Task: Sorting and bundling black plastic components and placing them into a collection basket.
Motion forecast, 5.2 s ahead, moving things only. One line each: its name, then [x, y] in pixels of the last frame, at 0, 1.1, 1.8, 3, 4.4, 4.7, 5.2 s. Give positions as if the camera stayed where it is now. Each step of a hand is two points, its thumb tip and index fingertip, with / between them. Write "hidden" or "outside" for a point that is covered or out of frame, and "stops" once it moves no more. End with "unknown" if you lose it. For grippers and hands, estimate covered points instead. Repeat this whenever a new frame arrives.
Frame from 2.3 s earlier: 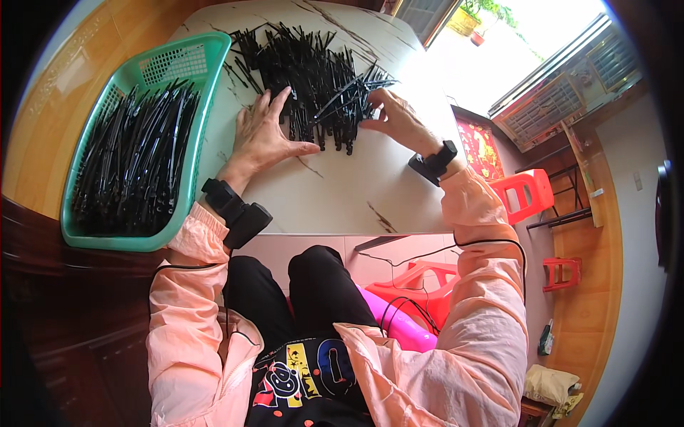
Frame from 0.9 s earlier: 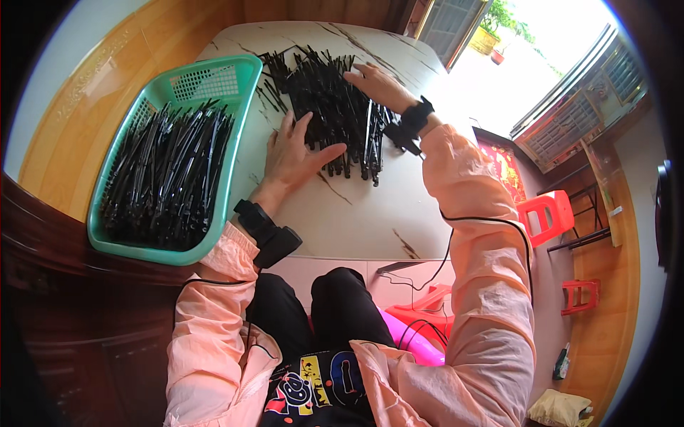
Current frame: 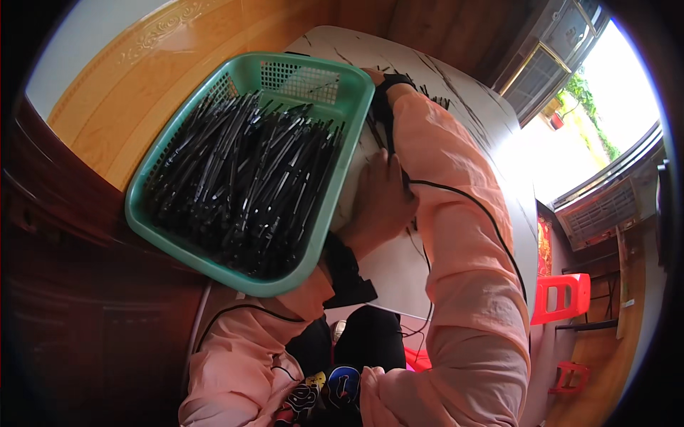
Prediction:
pile of black plastic strips: [383, 126] [396, 138] [413, 161] [423, 165] [428, 170] [425, 170] [431, 176]
left hand: [414, 193]/[398, 160] [427, 196]/[387, 150] [424, 193]/[378, 145] unknown
right hand: [355, 86]/[352, 83] [380, 75]/[383, 76] [373, 93]/[385, 94] [411, 99]/[407, 96] [436, 99]/[433, 96] [428, 107]/[430, 108] [426, 291]/[407, 267]

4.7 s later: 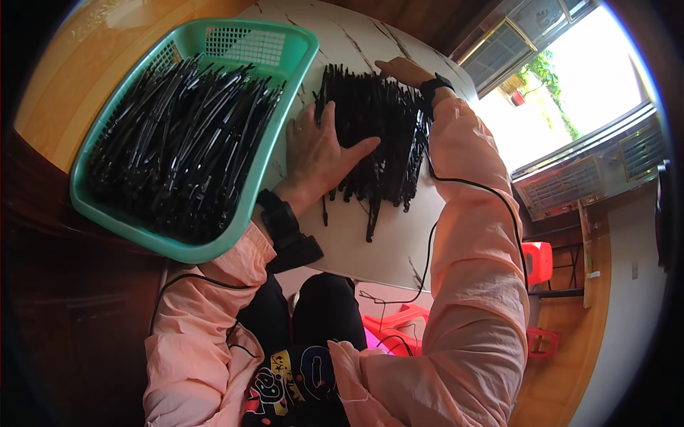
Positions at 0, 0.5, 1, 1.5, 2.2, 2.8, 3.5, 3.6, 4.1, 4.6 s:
left hand: [372, 143]/[329, 102] [332, 97]/[310, 85] [317, 95]/[304, 89] [300, 90]/[300, 83] [334, 103]/[313, 92] [349, 120]/[330, 101] [363, 129]/[335, 97] [362, 126]/[336, 97] [357, 119]/[331, 92] [361, 123]/[337, 93]
right hand: [380, 70]/[383, 72] [378, 251]/[354, 225] [372, 225]/[347, 196] [365, 183]/[324, 216] [482, 117]/[455, 104] [448, 115]/[430, 109] [421, 118]/[422, 116] [427, 118]/[426, 114] [436, 121]/[436, 118] [428, 139]/[433, 130]

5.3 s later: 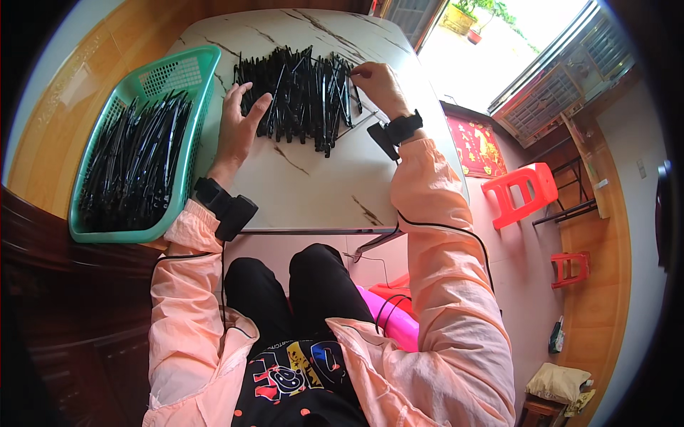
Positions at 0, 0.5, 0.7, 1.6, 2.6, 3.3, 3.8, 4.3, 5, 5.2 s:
pile of black plastic strips: [296, 96] [298, 96] [296, 95] [293, 96] [289, 96] stops
left hand: [266, 97]/[249, 83] [268, 96]/[251, 83] [267, 96]/[251, 84] [281, 106]/[258, 84] [265, 136]/[246, 81] [235, 121]/[219, 115] [234, 118]/[218, 124] [295, 120]/[245, 90] [302, 114]/[274, 82] [288, 106]/[268, 93]
right hand: [351, 80]/[351, 74] [334, 138]/[328, 126] [324, 155]/[317, 142] [330, 93]/[322, 80] [320, 146]/[313, 82] [382, 37]/[360, 27] [426, 74]/[404, 55] [419, 74]/[397, 56] [401, 58]/[380, 48] [372, 50]/[354, 46]

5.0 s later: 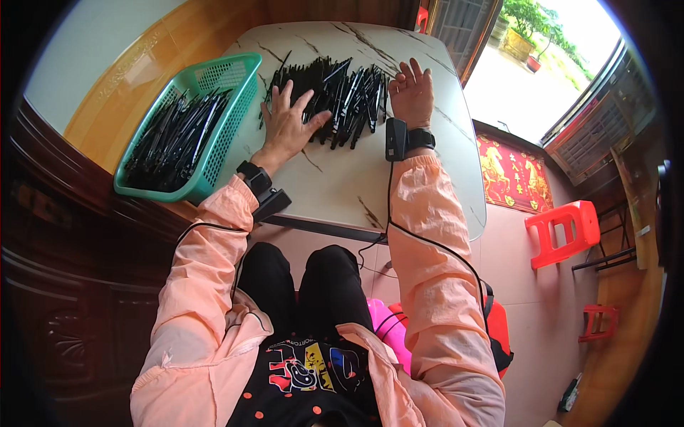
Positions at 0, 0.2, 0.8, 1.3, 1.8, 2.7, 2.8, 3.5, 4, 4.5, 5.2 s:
pile of black plastic strips: [329, 100] [327, 101] [332, 106] [330, 105] [331, 104] [307, 105] [306, 106] [304, 104] [322, 106] [336, 105] [340, 104]
thin black plastic strip: hidden hidden hidden hidden hidden hidden hidden hidden [298, 54] [327, 42] [339, 25]
left hand: [329, 119]/[307, 89] [316, 112]/[304, 99] [307, 112]/[296, 100] [284, 103]/[275, 92] [287, 114]/[281, 106] [286, 120]/[283, 110] stops
right hand: [429, 71]/[409, 61] [398, 62]/[382, 59] [329, 77]/[325, 74] [338, 74]/[331, 72] [338, 61]/[331, 58] [282, 78]/[278, 72] [282, 79]/[278, 72] [286, 76]/[284, 71] [315, 45]/[315, 43] [340, 6]/outside outside

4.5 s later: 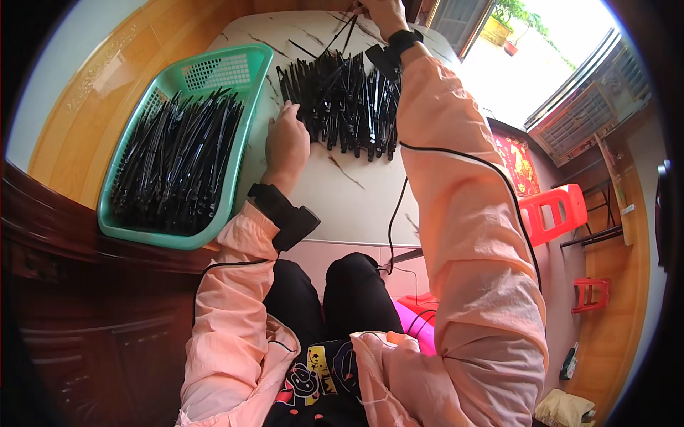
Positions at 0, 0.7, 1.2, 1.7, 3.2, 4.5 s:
thin black plastic strip: [344, 34] [385, 20] [383, 46] hidden hidden hidden
thin black plastic strip: hidden hidden hidden hidden [318, 93] [332, 27]
right hand: outside outside [399, 47]/[387, 36] [375, 133]/[356, 126] [371, 90]/[377, 89] outside/[357, 3]

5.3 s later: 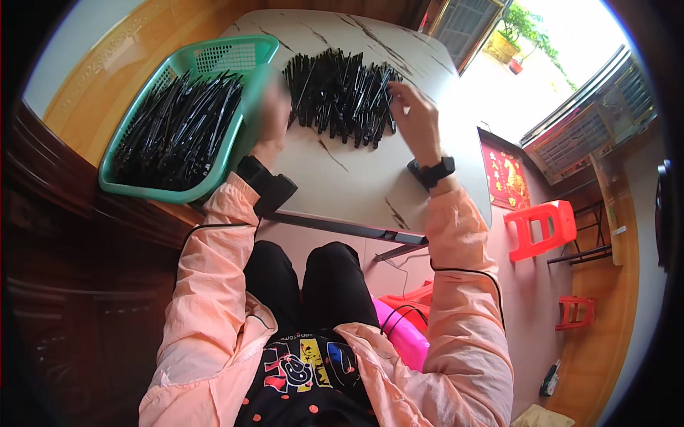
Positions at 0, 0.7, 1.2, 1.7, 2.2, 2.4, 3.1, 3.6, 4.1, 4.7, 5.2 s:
left hand: [286, 99]/[280, 80] [281, 120]/[274, 104] [287, 120]/[282, 117] [280, 107]/[274, 104] [284, 99]/[277, 91] [293, 97]/[282, 87] [314, 107]/[295, 83] [322, 137]/[304, 75] [323, 123]/[301, 76] [256, 86]/[259, 72] [264, 86]/[284, 88]
right hand: [395, 96]/[390, 83] [441, 87]/[438, 79] [454, 99]/[451, 92] [442, 98]/[438, 91] [424, 88]/[407, 91] [415, 86]/[401, 88] [379, 120]/[393, 83] [364, 142]/[379, 79] [396, 90]/[405, 64] [478, 124]/[473, 116] [476, 121]/[468, 113]

